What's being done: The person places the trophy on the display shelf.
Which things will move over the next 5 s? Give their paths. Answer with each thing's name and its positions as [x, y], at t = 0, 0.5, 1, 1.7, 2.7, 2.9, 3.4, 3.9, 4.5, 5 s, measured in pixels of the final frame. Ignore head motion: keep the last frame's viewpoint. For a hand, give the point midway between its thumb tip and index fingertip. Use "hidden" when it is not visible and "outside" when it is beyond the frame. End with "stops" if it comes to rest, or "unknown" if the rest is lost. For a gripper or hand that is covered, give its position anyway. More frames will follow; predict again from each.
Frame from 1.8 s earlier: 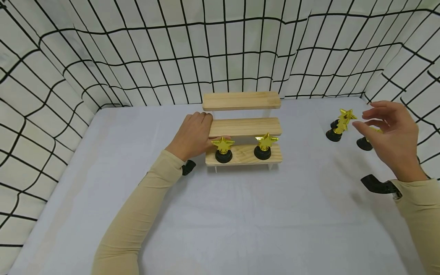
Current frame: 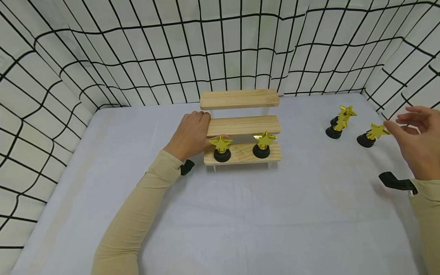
gold star trophy with black base: [371, 136] [371, 136] [371, 136] [371, 136] [370, 135] [371, 135] [370, 136] [369, 134] [370, 131] [373, 126]
right hand: [388, 115] [385, 120] [376, 125] [367, 130] [361, 132] [361, 132] [360, 133] [359, 131] [360, 127] [363, 123]

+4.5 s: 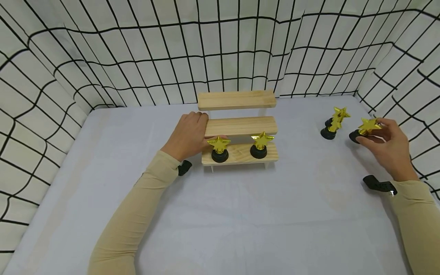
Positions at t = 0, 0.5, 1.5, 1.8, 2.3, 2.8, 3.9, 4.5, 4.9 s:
gold star trophy with black base: [363, 131] [367, 127] [363, 119] [359, 116] [350, 111] [333, 108] [293, 105] [274, 107] [263, 107]
right hand: [354, 128] [356, 124] [356, 116] [350, 114] [341, 110] [325, 108] [285, 106] [266, 109] [256, 107]

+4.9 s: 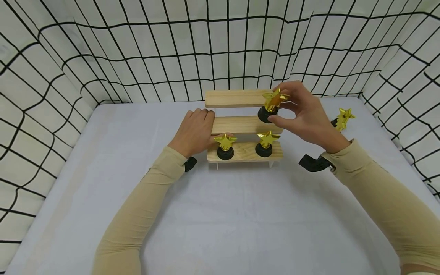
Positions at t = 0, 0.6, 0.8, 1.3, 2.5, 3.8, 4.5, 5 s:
gold star trophy with black base: [271, 106] [253, 103] [248, 103] [239, 106] [225, 111] [223, 118] stops
right hand: [263, 106] [245, 103] [241, 101] [231, 103] [215, 110] [212, 113] [229, 101] [248, 91]

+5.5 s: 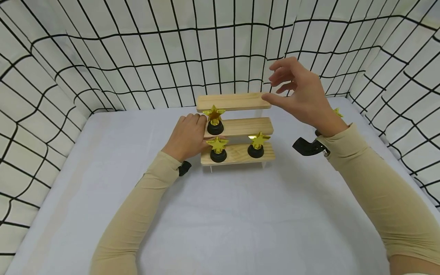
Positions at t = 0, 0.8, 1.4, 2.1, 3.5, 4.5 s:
right hand: [259, 85] [299, 81] [317, 88] [326, 100] [324, 118] [317, 125]

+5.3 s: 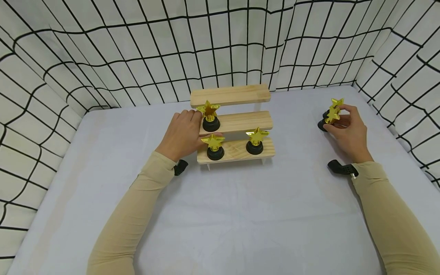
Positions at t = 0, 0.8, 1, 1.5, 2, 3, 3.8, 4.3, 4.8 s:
gold star trophy with black base: [329, 120] [328, 119] [327, 119] [326, 120] [325, 120] [322, 120] [322, 119] [316, 118] [311, 117]
right hand: [322, 116] [319, 117] [319, 116] [318, 117] [317, 116] [313, 118] [312, 117] [308, 116] [303, 115]

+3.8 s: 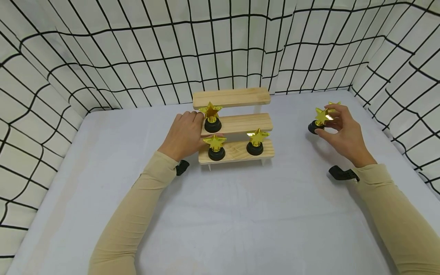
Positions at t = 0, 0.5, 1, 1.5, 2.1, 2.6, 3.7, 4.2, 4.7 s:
gold star trophy with black base: [320, 121] [315, 120] [310, 118] [306, 117] [296, 113] [282, 110] [260, 116] [257, 115] [255, 114]
right hand: [311, 119] [306, 118] [302, 117] [299, 115] [289, 112] [276, 108] [254, 115] [251, 113] [249, 112]

